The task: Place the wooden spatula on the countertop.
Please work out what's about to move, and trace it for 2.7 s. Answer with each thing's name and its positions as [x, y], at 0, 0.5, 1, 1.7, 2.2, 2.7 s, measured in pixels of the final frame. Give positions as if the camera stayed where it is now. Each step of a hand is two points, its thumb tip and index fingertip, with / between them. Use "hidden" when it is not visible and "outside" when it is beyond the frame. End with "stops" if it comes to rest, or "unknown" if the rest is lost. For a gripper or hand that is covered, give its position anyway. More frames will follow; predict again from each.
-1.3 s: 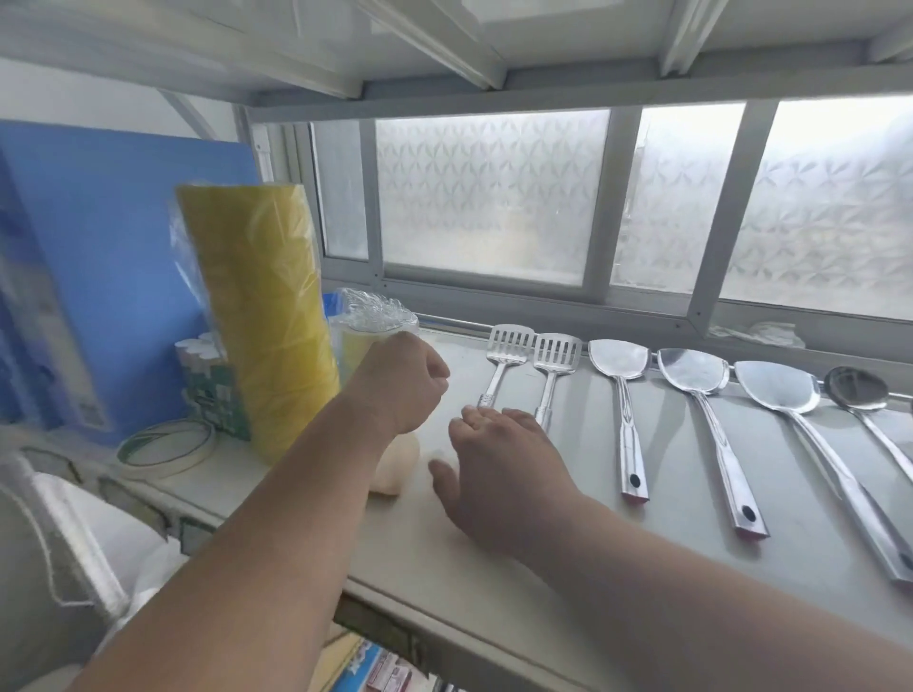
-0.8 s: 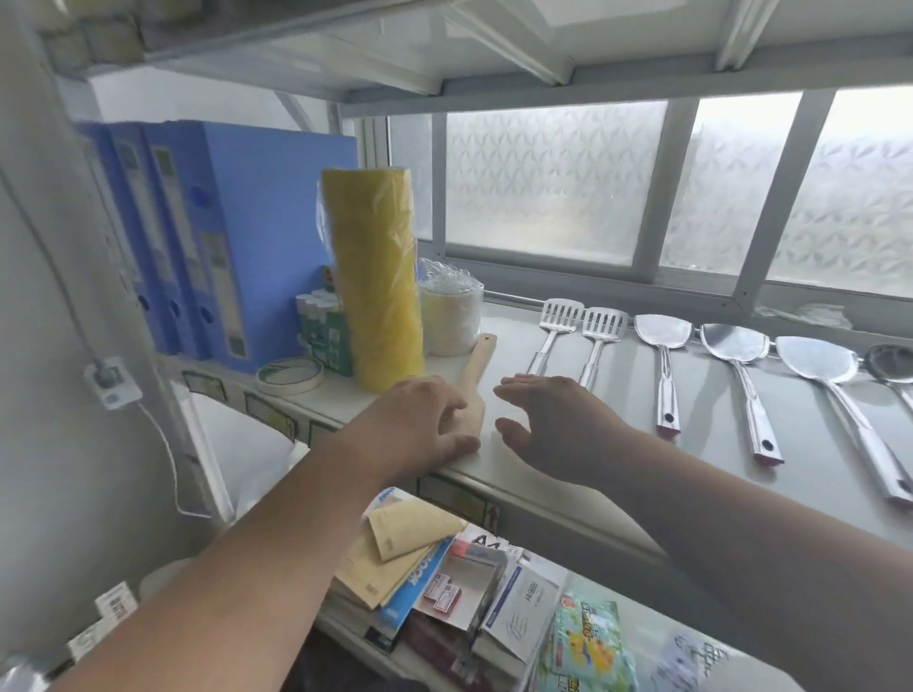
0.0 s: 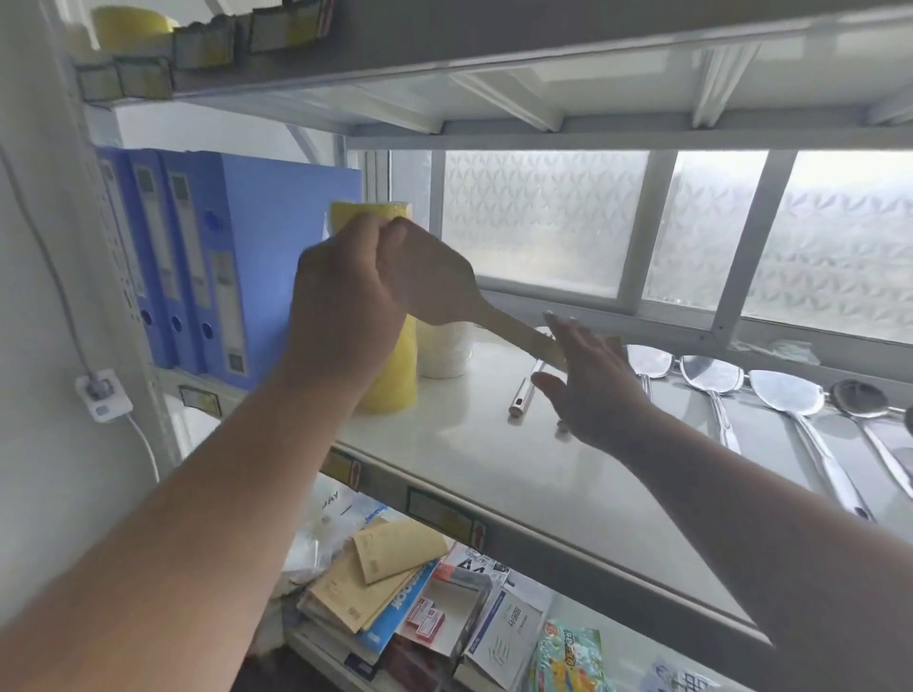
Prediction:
wooden spatula: [478, 308] [529, 315] [487, 375] stops
left hand: [388, 226]/[388, 244] [531, 330]/[507, 311] [476, 395]/[471, 396] [472, 390]/[476, 398] [468, 385]/[475, 387] [473, 383]/[479, 391]
right hand: [539, 375]/[546, 322] [519, 396]/[522, 417] [464, 435]/[468, 431] [459, 432]/[468, 425] [466, 428]/[469, 397] [466, 429]/[469, 396]

